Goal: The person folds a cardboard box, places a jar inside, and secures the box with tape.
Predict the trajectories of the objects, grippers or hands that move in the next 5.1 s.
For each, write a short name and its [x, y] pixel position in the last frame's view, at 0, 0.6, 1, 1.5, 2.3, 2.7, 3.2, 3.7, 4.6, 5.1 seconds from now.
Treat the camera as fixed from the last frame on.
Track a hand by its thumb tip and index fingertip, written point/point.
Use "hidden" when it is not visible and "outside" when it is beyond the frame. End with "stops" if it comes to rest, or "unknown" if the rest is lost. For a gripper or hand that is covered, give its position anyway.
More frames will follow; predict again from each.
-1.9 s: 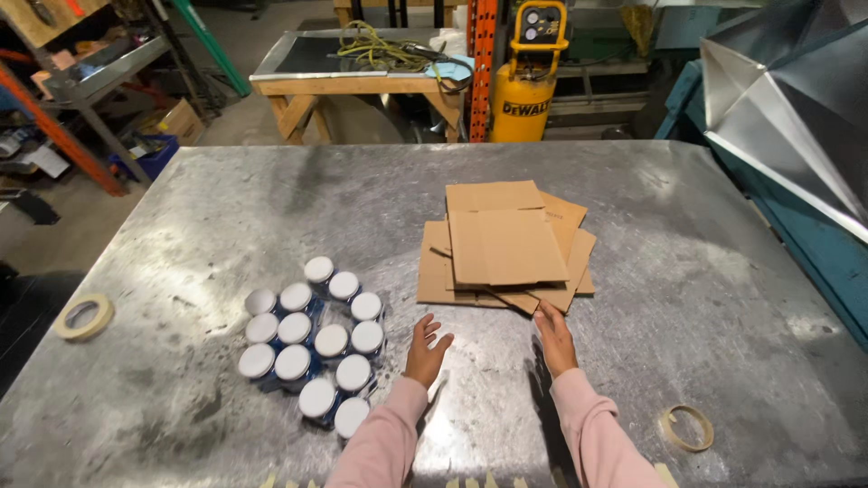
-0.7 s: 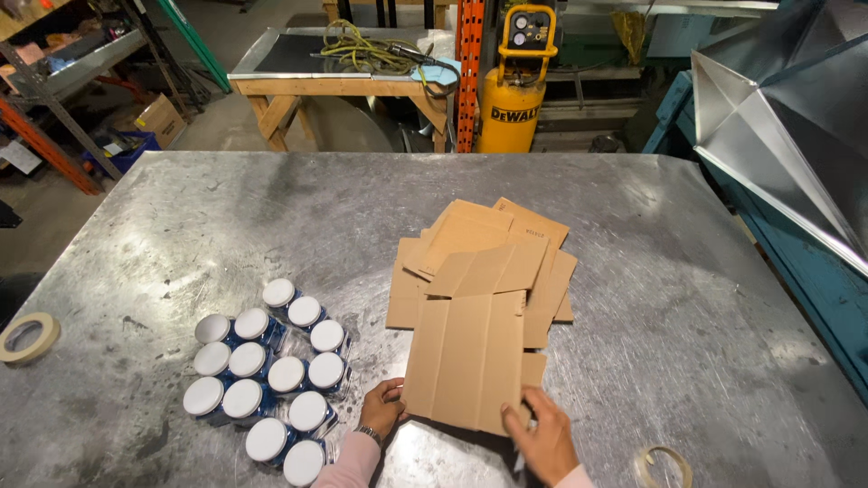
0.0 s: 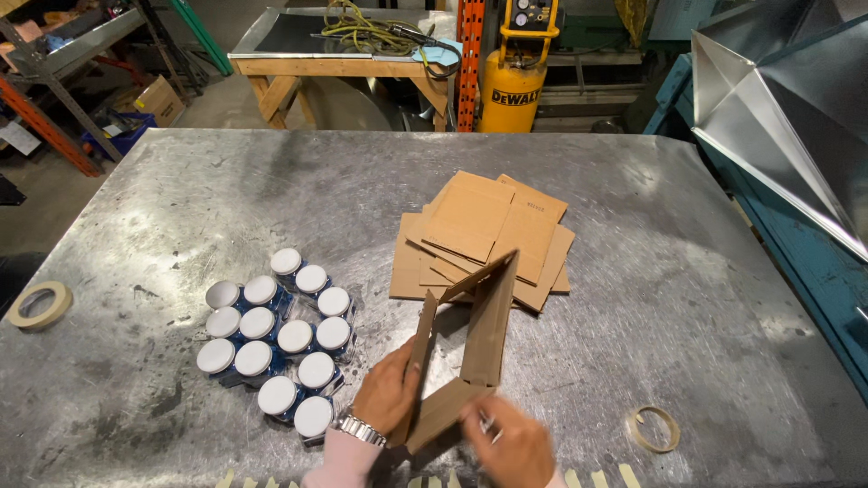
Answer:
brown cardboard box: [458, 355] [454, 366] [459, 364] [450, 362] [455, 365] [457, 366] [443, 369] [440, 368] [452, 368] [454, 363]
left hand: [417, 362]/[413, 339] [385, 354]/[390, 337] [385, 358]/[388, 342] [385, 356]/[388, 348] [404, 375]/[412, 364] [417, 347]/[411, 277] [423, 345]/[437, 325] [429, 341]/[432, 321] [436, 376]/[416, 340] [436, 366]/[420, 340]
right hand: [465, 408]/[470, 403] [530, 376]/[522, 354] [532, 373]/[527, 353] [530, 375]/[533, 363] [498, 423]/[520, 375] [491, 412]/[524, 379] [481, 415]/[502, 368] [488, 421]/[468, 368] [475, 411]/[481, 379] [478, 422]/[487, 377]

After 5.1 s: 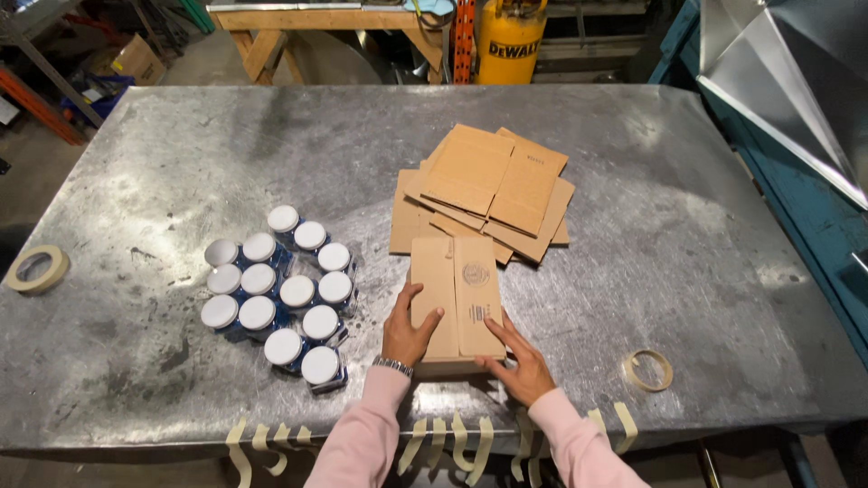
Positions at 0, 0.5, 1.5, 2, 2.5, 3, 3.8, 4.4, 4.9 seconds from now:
masking tape strip: [544, 465] [544, 465] [544, 465] [544, 465] [544, 465] [558, 467] outside [476, 391] [470, 336]
left hand: [438, 311]/[420, 287] [454, 349]/[446, 324] [467, 363]/[467, 340] [455, 363]/[460, 349] [456, 370]/[463, 357] [457, 368]/[466, 354] [453, 369]/[459, 357] stops
right hand: [479, 361]/[487, 319] [479, 366]/[482, 335] [586, 428]/[574, 432] outside outside [547, 487]/[552, 481] outside [481, 312]/[477, 303] [455, 251]/[453, 243]

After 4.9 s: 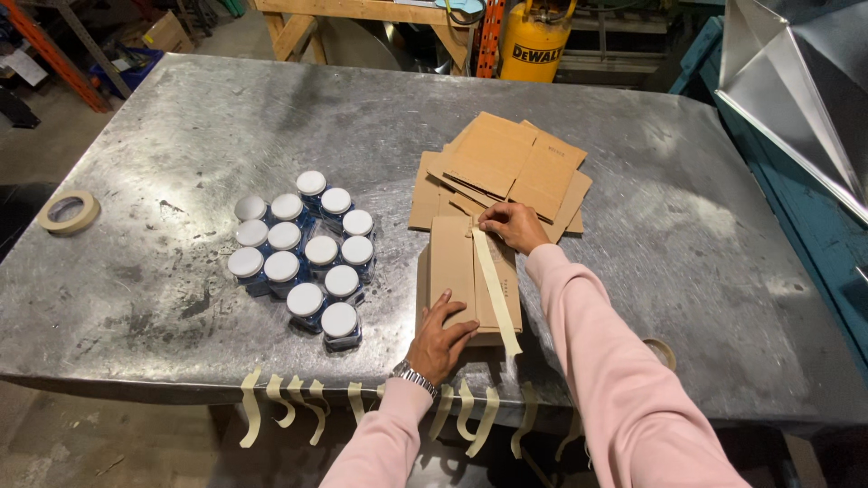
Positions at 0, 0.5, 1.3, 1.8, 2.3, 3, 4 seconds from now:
masking tape strip: [495, 291] [491, 282] [488, 282] [477, 279] [479, 281] [475, 269] [477, 278]
left hand: [475, 333]/[478, 328] [476, 334]/[478, 328] [497, 346]/[493, 321] [474, 336]/[476, 331] [467, 354]/[476, 340] [476, 342]/[479, 325] [471, 344]/[472, 328]
right hand: [478, 225]/[477, 217] [474, 219]/[476, 216] [483, 231]/[471, 219] [483, 232]/[471, 219] [485, 233]/[471, 220] [472, 290]/[470, 272] [493, 336]/[476, 307]

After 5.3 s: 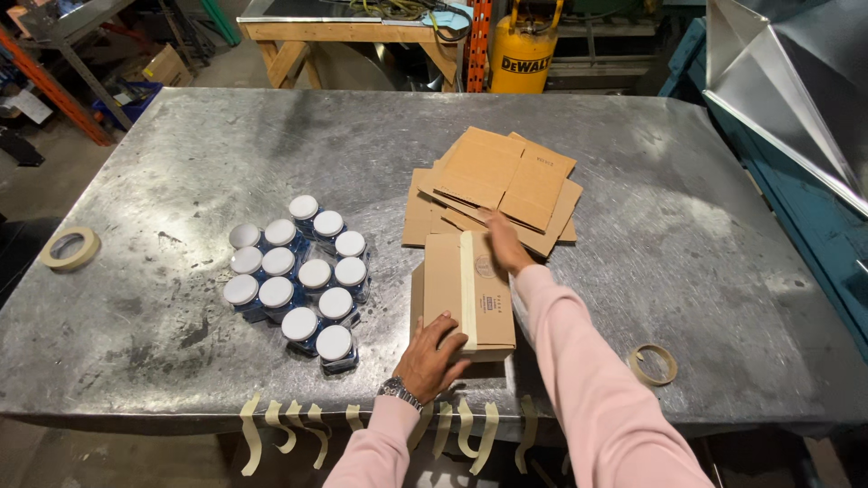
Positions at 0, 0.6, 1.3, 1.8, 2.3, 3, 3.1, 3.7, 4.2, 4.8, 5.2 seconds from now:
brown cardboard box: [467, 294] [470, 291] [472, 329] [470, 328] [455, 329] [449, 341] [448, 343] [446, 334] [450, 340] stops
blue jar with white lid: [336, 347] [336, 347] [336, 347] [336, 347] [336, 347] [336, 347] [336, 347] [336, 347] [330, 345] [319, 337] [445, 310]
left hand: [465, 362]/[463, 341] [423, 303]/[423, 290] [416, 344]/[419, 342] [427, 316]/[430, 317] [386, 339]/[384, 335] [440, 389]/[397, 347] [445, 414]/[400, 349] [445, 409]/[393, 354] [364, 351]/[337, 332] [339, 346]/[309, 314] [456, 328]/[445, 291]
right hand: [486, 220]/[475, 216] [520, 276]/[510, 284] [523, 323]/[512, 314] [518, 345]/[512, 325] [527, 346]/[521, 347] [492, 359]/[498, 336] [492, 353]/[491, 312] [477, 276]/[472, 262] stops

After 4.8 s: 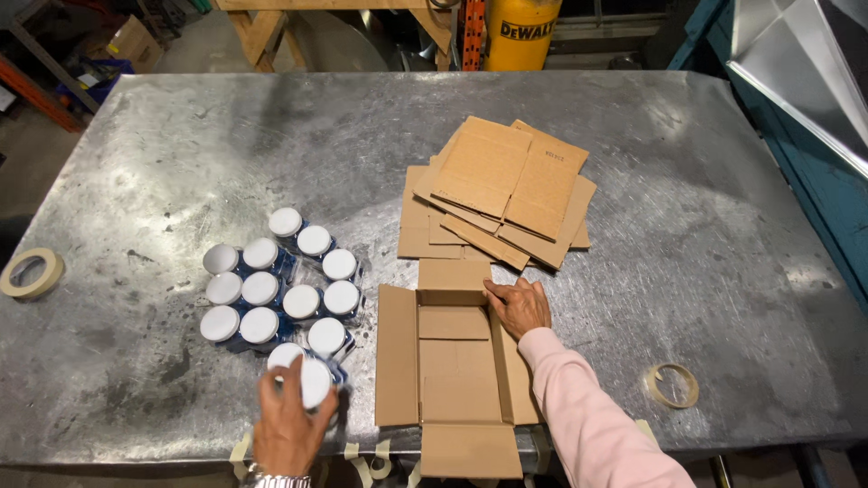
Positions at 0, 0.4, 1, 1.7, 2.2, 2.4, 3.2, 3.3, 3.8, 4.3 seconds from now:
brown cardboard box: [457, 366] [460, 361] [465, 355] [462, 341] [461, 342] [462, 342] [464, 351] [472, 348] [464, 351] [459, 352]
blue jar with white lid: [315, 381] [454, 343] [464, 351] [464, 351] [464, 351] [464, 351] [464, 351] [464, 351] [464, 351] hidden
left hand: [338, 390]/[302, 355] [466, 360]/[453, 318] [415, 352]/[412, 331] [439, 387]/[418, 379] [427, 375]/[423, 401] [441, 405]/[435, 390] [442, 381]/[400, 335] [450, 379]/[415, 334] [454, 380]/[439, 349] [443, 392]/[414, 358]
right hand: [487, 292]/[487, 280] [489, 289]/[487, 279] [500, 303]/[504, 269] [539, 352]/[536, 341] [540, 353]/[538, 341] [539, 352]/[547, 331] [504, 343]/[485, 324] [504, 343]/[486, 322] [511, 351]/[507, 336] [484, 392]/[481, 368]

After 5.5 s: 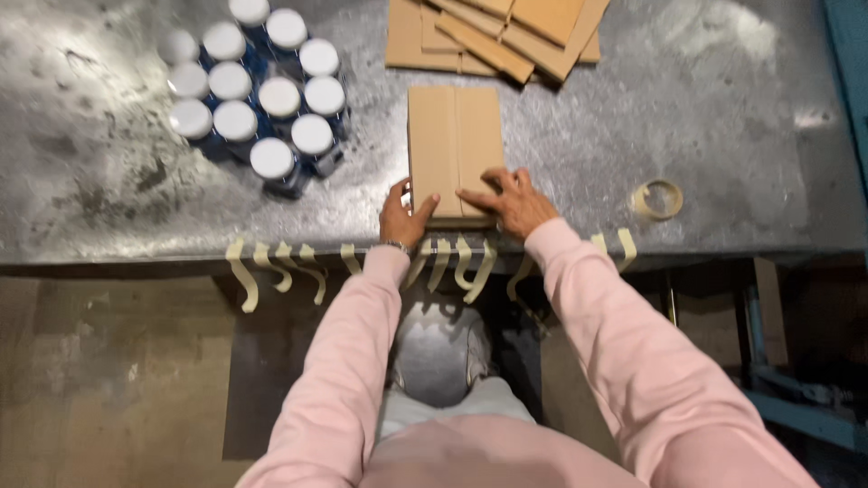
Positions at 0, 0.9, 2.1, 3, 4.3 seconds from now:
masking tape strip: [418, 263] [417, 277] [432, 237] [416, 173] [441, 150]
left hand: [439, 197]/[410, 180] [437, 291]/[428, 284] [400, 223]/[411, 224] [440, 105]/[454, 94] [404, 92]/[400, 95]
right hand: [490, 204]/[462, 193] [488, 201]/[458, 191] [471, 213]/[458, 190] stops

